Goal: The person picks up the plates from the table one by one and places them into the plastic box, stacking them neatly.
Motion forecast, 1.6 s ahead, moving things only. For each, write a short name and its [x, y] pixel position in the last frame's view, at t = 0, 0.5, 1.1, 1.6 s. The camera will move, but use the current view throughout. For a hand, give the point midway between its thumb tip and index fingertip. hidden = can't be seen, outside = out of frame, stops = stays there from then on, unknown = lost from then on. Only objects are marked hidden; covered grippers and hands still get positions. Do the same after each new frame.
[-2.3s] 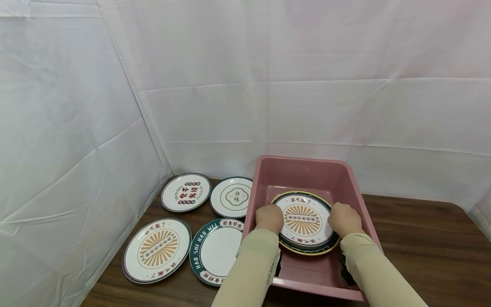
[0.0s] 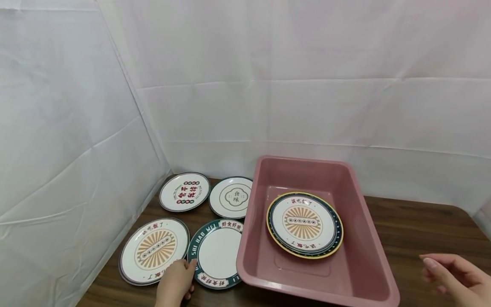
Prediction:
white plate with wide teal lettered rim: [219, 252] [218, 251] [206, 233] [202, 213]
left hand: [198, 265] [195, 246] [183, 225] [170, 215]
right hand: [419, 252] [417, 251] [421, 251] [406, 246]

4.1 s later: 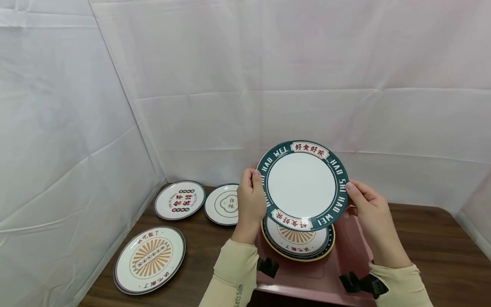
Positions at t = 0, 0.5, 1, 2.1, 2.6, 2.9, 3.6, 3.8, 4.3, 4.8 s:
white plate with wide teal lettered rim: [302, 185] [302, 184] [299, 192] [298, 212] [298, 220] [298, 222] stops
left hand: [261, 173] [265, 175] [266, 182] [267, 200] [269, 208] [269, 212] [271, 218] [271, 219] [270, 215] [272, 221]
right hand: [341, 181] [339, 178] [333, 185] [329, 202] [327, 216] stops

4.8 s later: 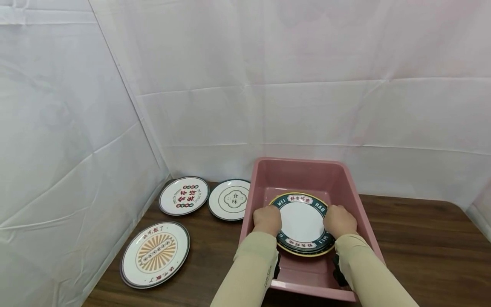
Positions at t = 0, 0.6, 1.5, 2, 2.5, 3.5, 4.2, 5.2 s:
white plate with flower outline: [234, 199] [234, 199] [234, 199] [234, 199] [234, 199] [235, 199] [232, 205] [215, 211]
right hand: [329, 215] [329, 218] [328, 218] [325, 202] [391, 195] [387, 233] [379, 236] [389, 235]

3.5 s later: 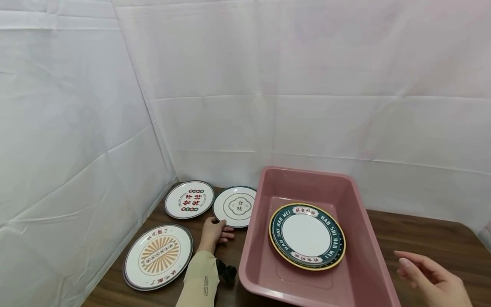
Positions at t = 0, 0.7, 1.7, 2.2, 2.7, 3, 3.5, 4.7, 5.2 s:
white plate with flower outline: [239, 206] [236, 211] [219, 216] [213, 210] [231, 206] [266, 216] [306, 236] [323, 257] [316, 242]
left hand: [224, 217] [223, 218] [202, 227] [195, 227] [208, 220] [238, 224] [269, 237] [277, 232] [272, 217]
right hand: [395, 250] [386, 253] [397, 253] [398, 252] [389, 252] [370, 252] [356, 248] [367, 246] [360, 234]

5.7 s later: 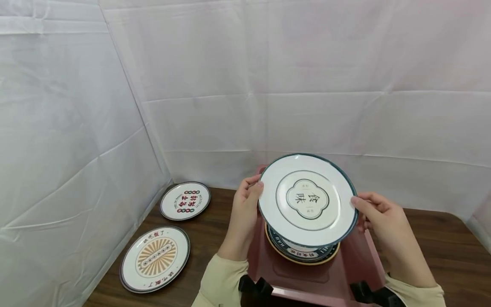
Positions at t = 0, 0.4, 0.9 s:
white plate with flower outline: [308, 199] [308, 187] [309, 188]
left hand: [264, 179] [265, 167] [271, 172]
right hand: [348, 197] [345, 182] [340, 181]

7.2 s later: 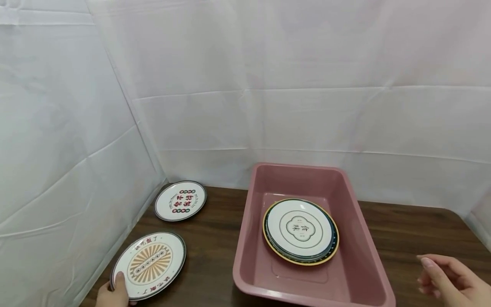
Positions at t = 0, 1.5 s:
white plate with orange sunburst: [150, 263] [191, 227]
left hand: [121, 276] [158, 230]

